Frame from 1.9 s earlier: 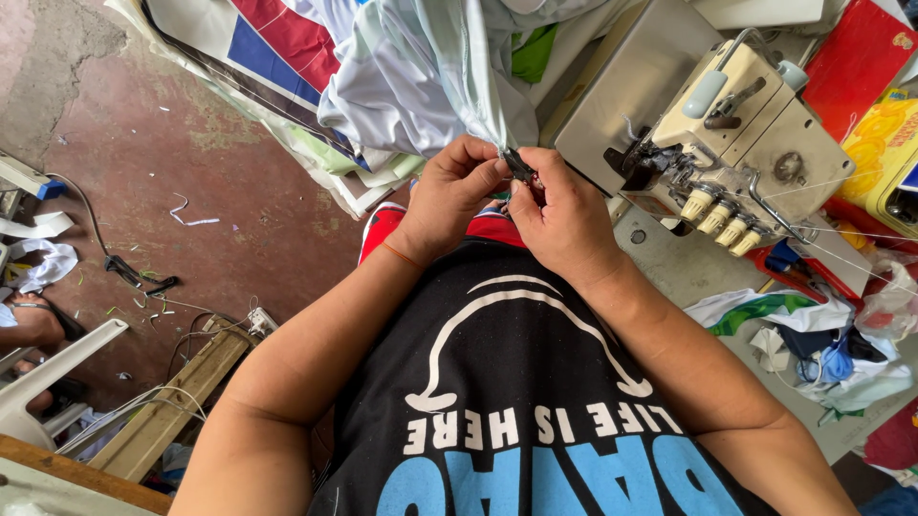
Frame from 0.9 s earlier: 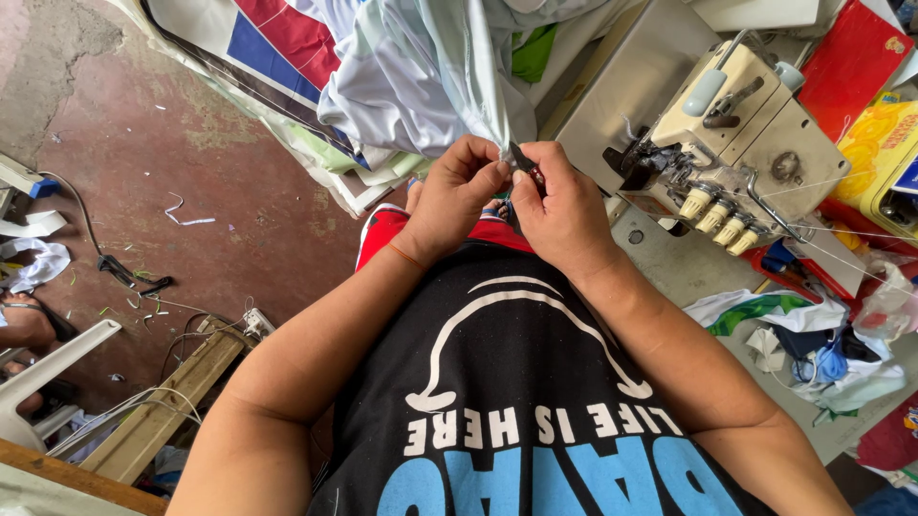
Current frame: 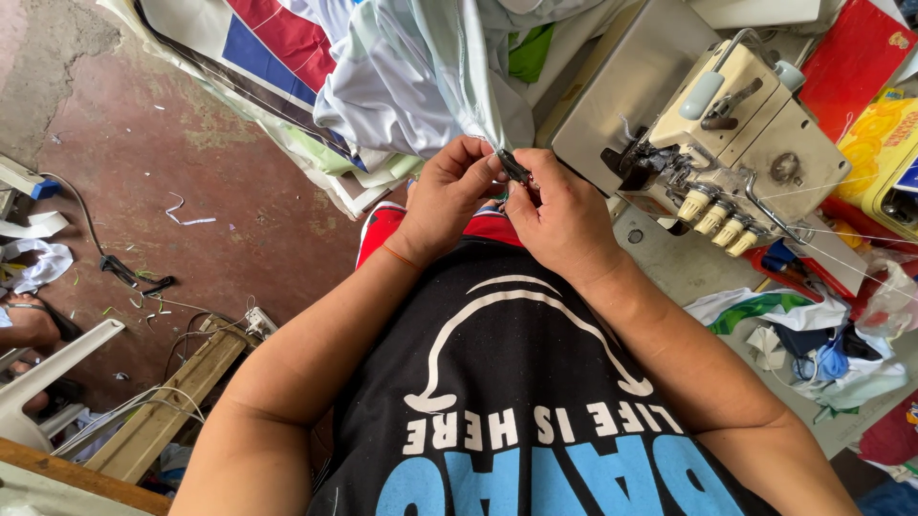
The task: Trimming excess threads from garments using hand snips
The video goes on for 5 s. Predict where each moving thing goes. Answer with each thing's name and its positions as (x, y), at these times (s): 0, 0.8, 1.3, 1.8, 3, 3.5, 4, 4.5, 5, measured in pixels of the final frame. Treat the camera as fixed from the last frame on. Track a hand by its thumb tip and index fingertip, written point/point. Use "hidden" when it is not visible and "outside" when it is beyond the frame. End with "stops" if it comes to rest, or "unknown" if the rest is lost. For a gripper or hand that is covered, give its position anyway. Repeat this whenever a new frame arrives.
black thread snips: (514, 168) (513, 165) (510, 165) (508, 163) (506, 167) (508, 167) (522, 161) (504, 130) (508, 113)
left hand: (503, 158)/(501, 156) (503, 163)/(500, 159) (499, 165)/(497, 160) (495, 168)/(492, 162) (495, 169)/(494, 165) (494, 181)/(494, 174) (498, 174)/(497, 170) (495, 159)/(497, 173) (503, 154)/(495, 149)
right hand: (515, 183)/(518, 156) (512, 178)/(514, 151) (510, 180)/(512, 154) (509, 176)/(509, 153) (505, 182)/(507, 159) (506, 179)/(508, 155) (514, 179)/(521, 153) (488, 141)/(490, 151) (493, 127)/(497, 136)

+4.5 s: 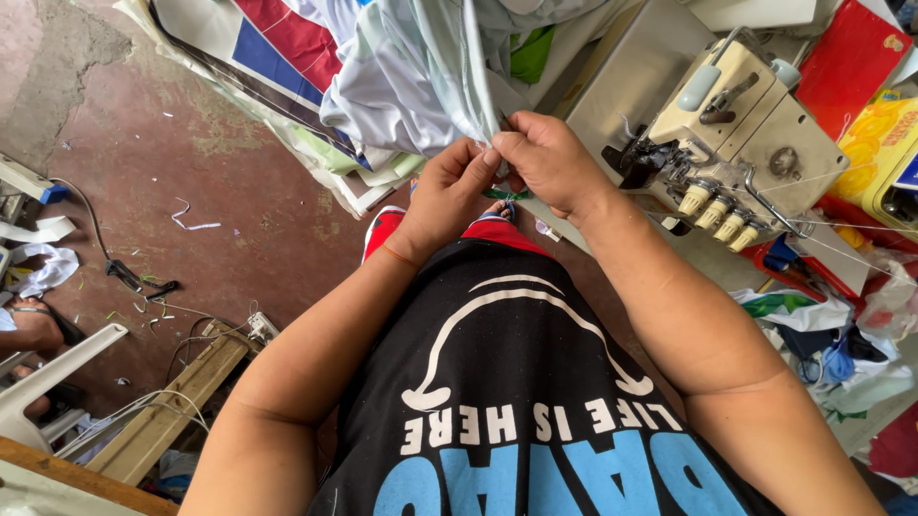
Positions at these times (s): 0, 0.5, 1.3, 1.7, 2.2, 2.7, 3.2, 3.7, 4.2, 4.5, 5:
black thread snips: (506, 125) (511, 108) (516, 122) (508, 149) (508, 145) (540, 115) (549, 99) (540, 101) (543, 92) (534, 95) (582, 54)
pale mint and white garment with green trim: (433, 79) (431, 82) (432, 78) (431, 79) (429, 82) (435, 78) (440, 74) (436, 78) (474, 109) (474, 90) (470, 93)
left hand: (498, 154)/(500, 168) (506, 148)/(498, 144) (477, 146)/(479, 153) (488, 155)/(488, 153) (487, 154)/(488, 154) (482, 147)/(487, 152) (510, 144)/(500, 151) (493, 122)/(492, 89) (474, 88)/(472, 86) (448, 92)/(458, 100) (438, 85)/(446, 93)
right hand: (490, 136)/(492, 146) (496, 122)/(500, 131) (497, 128)/(500, 128) (502, 167)/(509, 135) (510, 156)/(508, 134) (513, 109)/(516, 123) (518, 96)/(525, 115) (510, 97)/(497, 107) (513, 105)/(512, 108) (509, 99)/(508, 95) (556, 48)/(547, 68)

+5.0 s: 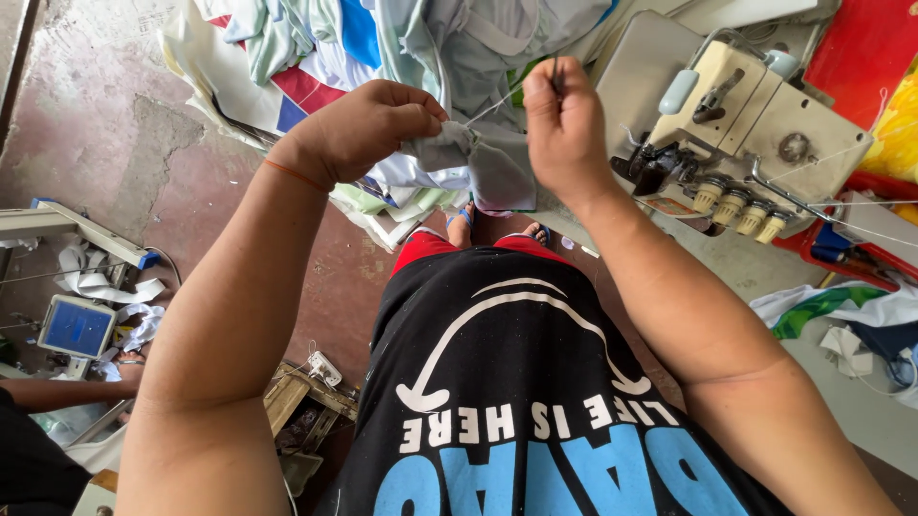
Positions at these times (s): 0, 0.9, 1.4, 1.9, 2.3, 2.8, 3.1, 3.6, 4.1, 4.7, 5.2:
black thread snips: (556, 80) hidden hidden hidden (587, 134) (580, 156) (569, 199) (570, 193) (569, 171) (560, 160) (571, 167)
pale mint and white garment with green trim: (466, 129) (434, 55) outside (444, 58) (506, 118) (469, 131) (472, 111) (488, 116) (490, 96) (487, 91) (493, 87)
right hand: (531, 79)/(529, 97) (790, 181)/(789, 180) unknown

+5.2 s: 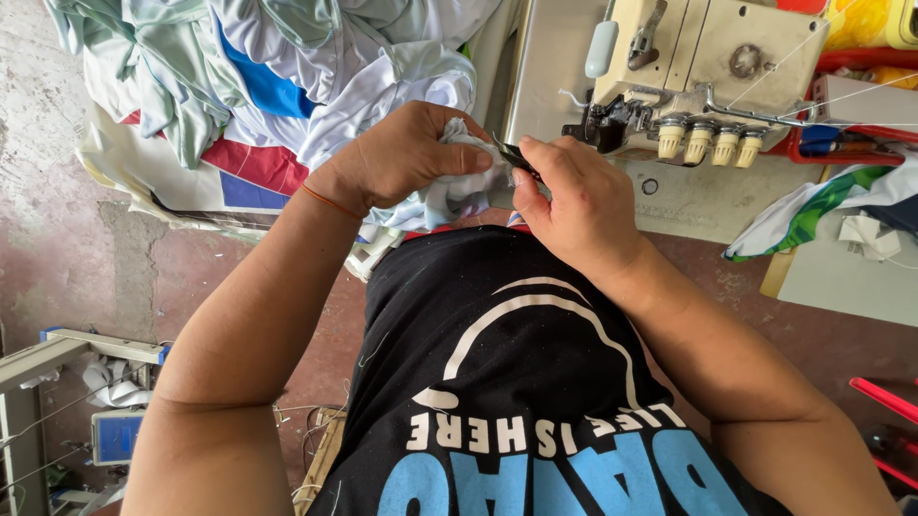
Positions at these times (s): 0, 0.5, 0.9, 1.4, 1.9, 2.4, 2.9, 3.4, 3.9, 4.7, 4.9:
black thread snips: (518, 159) (515, 162) (508, 162) (524, 170) (516, 178) (530, 163) (511, 164) (511, 160) (517, 151) (521, 162) (523, 167)
left hand: (490, 160)/(483, 153) (494, 168)/(485, 159) (499, 175)/(490, 166) (493, 176)/(486, 167) (497, 190)/(489, 177) (490, 175)/(482, 160) (484, 177)/(474, 153) (475, 167)/(471, 154) (476, 160)/(473, 146) (489, 159)/(483, 146) (488, 161)/(483, 149)
right hand: (519, 171)/(523, 143) (514, 174)/(519, 146) (512, 174)/(511, 150) (519, 182)/(526, 155) (512, 188)/(518, 160) (519, 174)/(527, 145) (503, 175)/(514, 145) (501, 173)/(512, 140) (503, 161)/(508, 132) (506, 176)/(516, 158) (509, 179)/(517, 160)

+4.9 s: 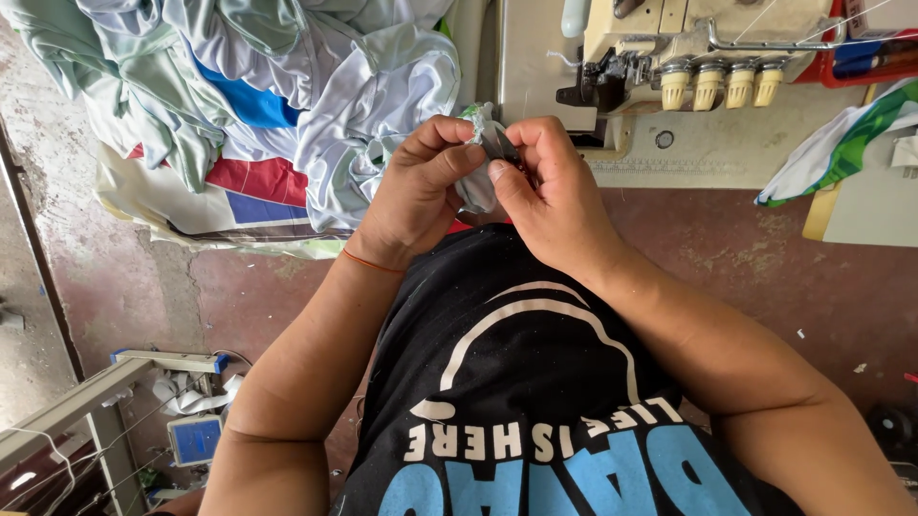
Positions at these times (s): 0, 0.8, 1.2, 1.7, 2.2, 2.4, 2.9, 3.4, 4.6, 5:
black thread snips: (509, 149) (513, 158) (512, 154) (514, 155) (515, 160) (513, 165) (534, 170) (535, 155) (550, 160) (604, 137)
left hand: (476, 147)/(469, 134) (487, 156)/(479, 149) (484, 146)/(478, 139) (482, 147)/(478, 139) (491, 161)/(483, 157) (491, 166)/(481, 161) (493, 177)/(487, 166) (472, 184)/(477, 169) (490, 182)/(487, 174) (471, 165)/(467, 162)
right hand: (496, 164)/(502, 143) (502, 167)/(512, 146) (501, 167)/(511, 142) (506, 164)/(513, 140) (510, 170)/(517, 145) (506, 174)/(512, 146) (512, 170)/(518, 141) (506, 166)/(508, 172) (529, 148)/(531, 157) (576, 144)/(569, 157)

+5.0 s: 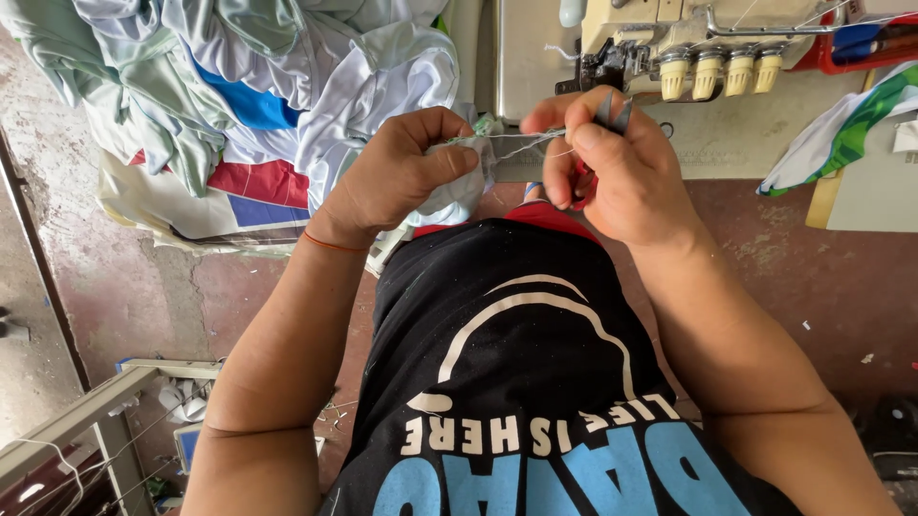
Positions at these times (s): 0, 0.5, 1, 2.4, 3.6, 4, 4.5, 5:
black thread snips: (608, 122) (522, 147) hidden (418, 142) hidden (534, 183) (462, 100) (443, 128)
pale mint and white garment with green trim: (394, 107) (395, 100) (415, 133) (313, 70) (364, 82) (350, 103) (344, 134) (354, 106)
left hand: (474, 156)/(469, 154) (464, 156)/(463, 144) (413, 168)/(415, 153) (354, 123)/(342, 116) (327, 72)/(314, 75) (273, 49)/(258, 43) (290, 130)/(314, 113) (374, 136)/(354, 109)
right hand: (580, 130)/(573, 144) (486, 148)/(487, 155) (525, 152)/(529, 146) (387, 139)/(381, 127) (464, 156)/(474, 173) (514, 193)/(525, 199) (423, 127)/(436, 138) (396, 126)/(403, 133)

